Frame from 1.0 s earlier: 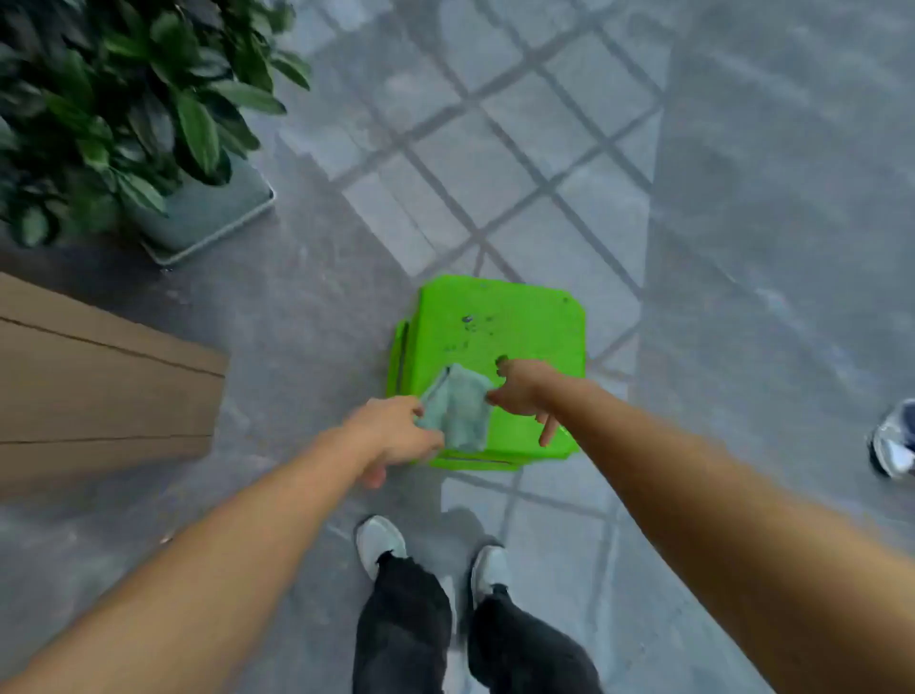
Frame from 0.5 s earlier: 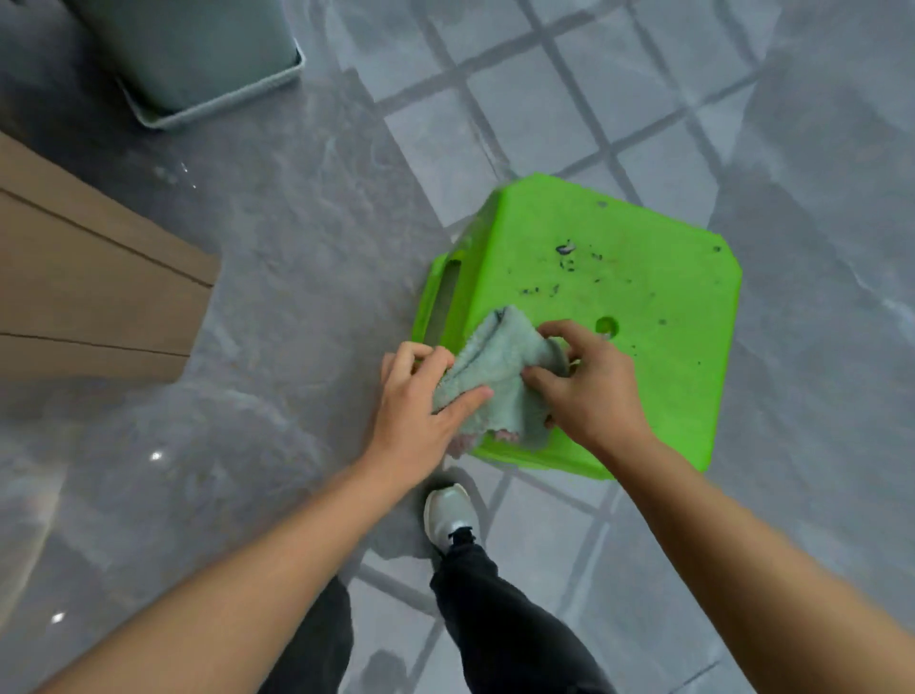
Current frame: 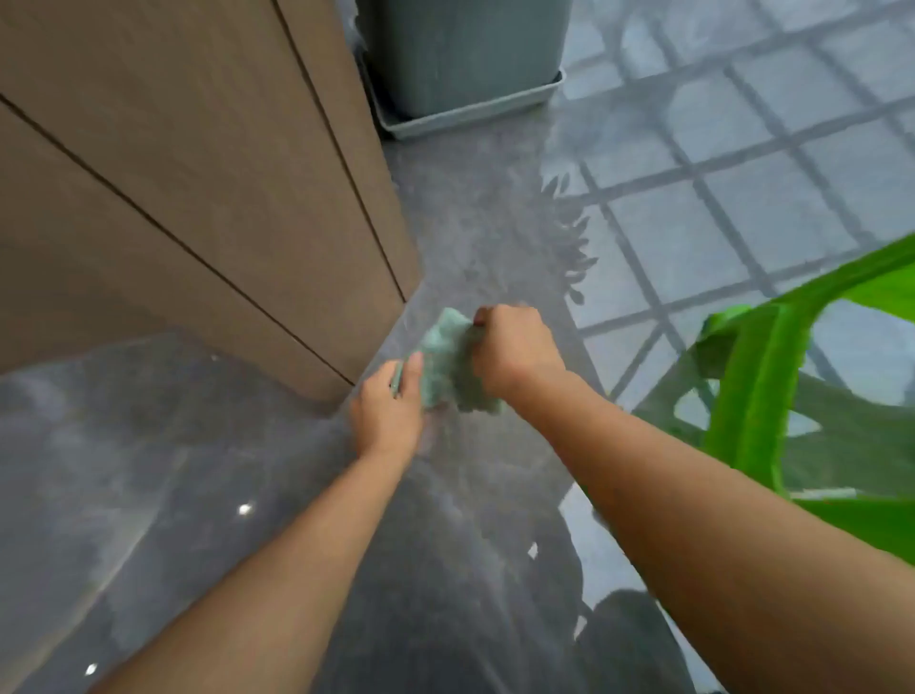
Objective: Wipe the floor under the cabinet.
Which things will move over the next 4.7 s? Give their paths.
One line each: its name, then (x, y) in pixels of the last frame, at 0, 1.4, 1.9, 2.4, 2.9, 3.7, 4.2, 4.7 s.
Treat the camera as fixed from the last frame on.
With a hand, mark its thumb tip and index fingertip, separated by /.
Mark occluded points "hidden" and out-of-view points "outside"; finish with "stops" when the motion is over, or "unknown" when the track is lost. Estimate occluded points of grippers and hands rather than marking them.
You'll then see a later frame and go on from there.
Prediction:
light green rag with pink underside: (452, 359) (355, 409) (341, 444) (217, 405) (273, 481) (216, 397) (462, 308) (381, 375)
left hand: (412, 356)/(413, 386) (339, 476)/(299, 444) (232, 498)/(187, 486) (208, 516)/(161, 499) (214, 515)/(165, 500) (216, 518)/(165, 500) (213, 515)/(165, 499) (210, 511)/(168, 498)
right hand: (491, 349)/(482, 335) (338, 464)/(357, 404) (338, 485)/(341, 421) (190, 482)/(205, 411) (230, 542)/(266, 480) (181, 448)/(189, 408) (442, 326)/(450, 299) (412, 365)/(395, 381)

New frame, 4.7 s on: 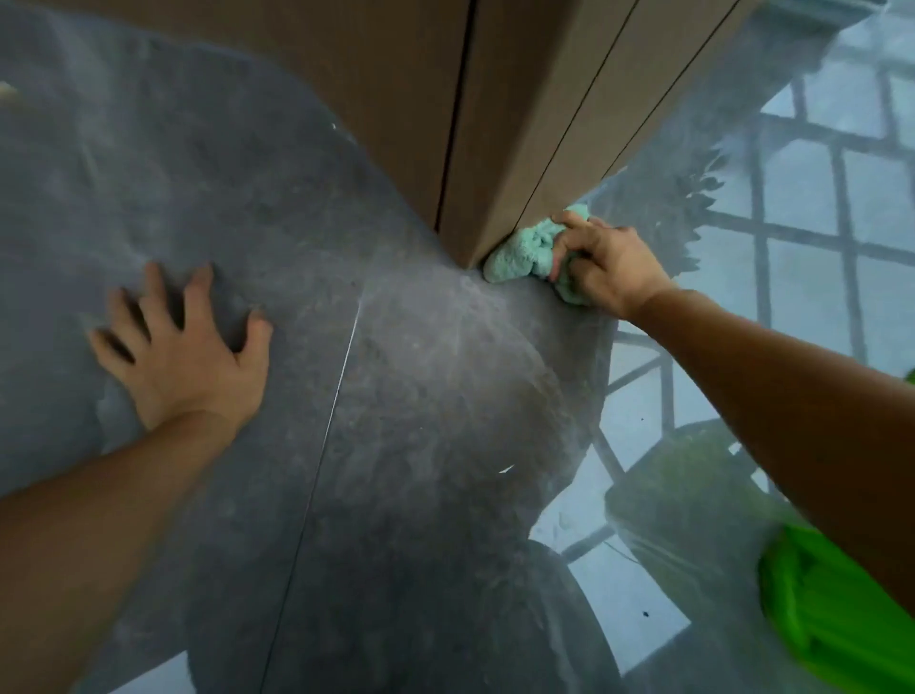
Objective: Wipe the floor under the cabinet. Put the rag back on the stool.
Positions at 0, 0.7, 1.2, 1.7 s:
light green rag with pink underside: (540, 253) (488, 580) hidden hidden
left hand: (257, 319)/(204, 277) (461, 447)/(528, 522) unknown
right hand: (577, 261)/(548, 269) (539, 535)/(522, 538) unknown

